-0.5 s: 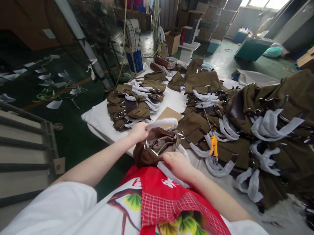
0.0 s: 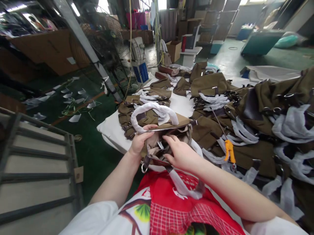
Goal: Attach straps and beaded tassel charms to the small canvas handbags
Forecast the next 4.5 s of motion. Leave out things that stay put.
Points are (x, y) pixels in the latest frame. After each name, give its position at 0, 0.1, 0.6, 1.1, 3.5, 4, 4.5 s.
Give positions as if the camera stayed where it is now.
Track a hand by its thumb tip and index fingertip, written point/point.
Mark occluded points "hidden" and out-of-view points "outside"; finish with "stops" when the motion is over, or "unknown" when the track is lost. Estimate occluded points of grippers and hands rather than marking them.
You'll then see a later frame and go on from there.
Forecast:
olive canvas handbag: hidden hidden (140, 152) (176, 147) (151, 136) (156, 144) (156, 144)
olive canvas handbag: (143, 118) (143, 118) (143, 118) (143, 118) (143, 118) (144, 115) (161, 131)
left hand: (155, 133)/(156, 126) (158, 132)/(159, 127) (162, 136)/(165, 132) (165, 138)/(166, 138) (163, 142)/(163, 136) (144, 114)/(143, 115) (147, 137)/(145, 139)
right hand: (167, 154)/(164, 140) (165, 153)/(161, 144) (169, 151)/(169, 156) (172, 155)/(171, 158) unknown

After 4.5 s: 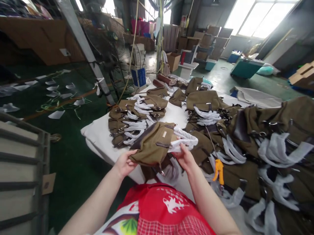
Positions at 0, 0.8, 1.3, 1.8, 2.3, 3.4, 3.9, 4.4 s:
olive canvas handbag: (155, 145) (150, 172) (169, 202) (155, 187) (154, 199) (158, 162) (127, 156) (122, 157)
orange air blow gun: (219, 171) (219, 171) (219, 171) (219, 171) (219, 171) (219, 171) (221, 171) (202, 179)
left hand: (139, 150)/(136, 152) (143, 144)/(144, 128) (156, 204)/(161, 192) (164, 154)/(159, 167) (169, 162)/(168, 172) (148, 140)/(146, 140) (109, 146)/(109, 143) (111, 150)/(113, 141)
right hand: (179, 142)/(175, 142) (167, 182)/(170, 178) (197, 200)/(192, 192) (161, 185)/(161, 177) (172, 180)/(172, 180) (182, 181)/(179, 175) (220, 174)/(217, 176) (196, 185)/(202, 196)

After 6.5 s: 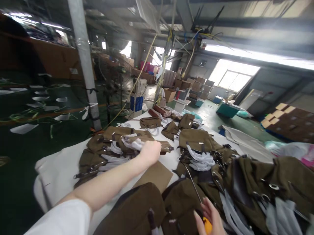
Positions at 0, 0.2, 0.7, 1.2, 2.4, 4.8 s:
olive canvas handbag: (152, 145) (166, 218) hidden hidden outside hidden
orange air blow gun: (208, 226) (208, 226) (208, 226) (208, 226) (208, 226) outside
left hand: (160, 152)/(158, 152) outside outside outside outside outside/(2, 234)
right hand: (192, 213)/(199, 195) outside/(174, 212) outside outside outside outside

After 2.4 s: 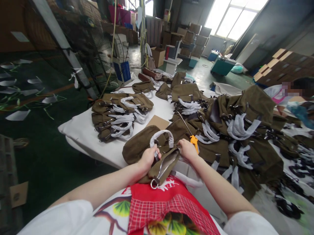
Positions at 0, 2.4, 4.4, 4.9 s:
olive canvas handbag: (162, 166) (61, 121) (166, 109) (166, 109)
orange air blow gun: (194, 143) (206, 136) (199, 145) (199, 145)
left hand: (159, 143)/(159, 153) (76, 135)/(72, 130) unknown
right hand: (182, 148)/(178, 148) (202, 137)/(199, 140) (202, 166)/(200, 168) (202, 179)/(198, 181)

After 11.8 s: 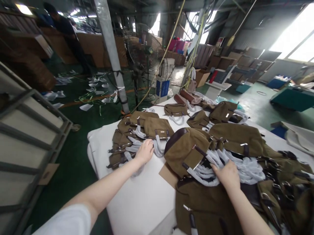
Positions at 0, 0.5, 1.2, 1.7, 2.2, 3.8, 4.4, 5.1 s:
olive canvas handbag: (186, 151) (175, 150) stops
olive canvas handbag: (157, 128) (155, 126) (146, 136) outside outside outside outside (142, 202)
left hand: (153, 149)/(154, 144) (158, 137)/(157, 132) (172, 185)/(173, 175) (186, 210)/(197, 188) outside outside (145, 215)/(144, 201) (131, 191)/(132, 187)
right hand: (212, 164)/(228, 159) (204, 195)/(208, 185) outside/(183, 214) outside outside outside outside outside

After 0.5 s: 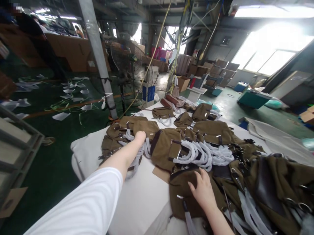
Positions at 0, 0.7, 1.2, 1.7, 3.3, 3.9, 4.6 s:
olive canvas handbag: (145, 129) (143, 129) (148, 222) outside outside (152, 219) (140, 193)
left hand: (149, 138)/(147, 134) (165, 160)/(165, 156) (178, 189)/(184, 171) outside/(167, 234) outside (144, 200)/(142, 192) (129, 185)/(130, 182)
right hand: (192, 181)/(194, 172) (160, 229)/(174, 186) outside (196, 232)/(193, 229) outside outside outside

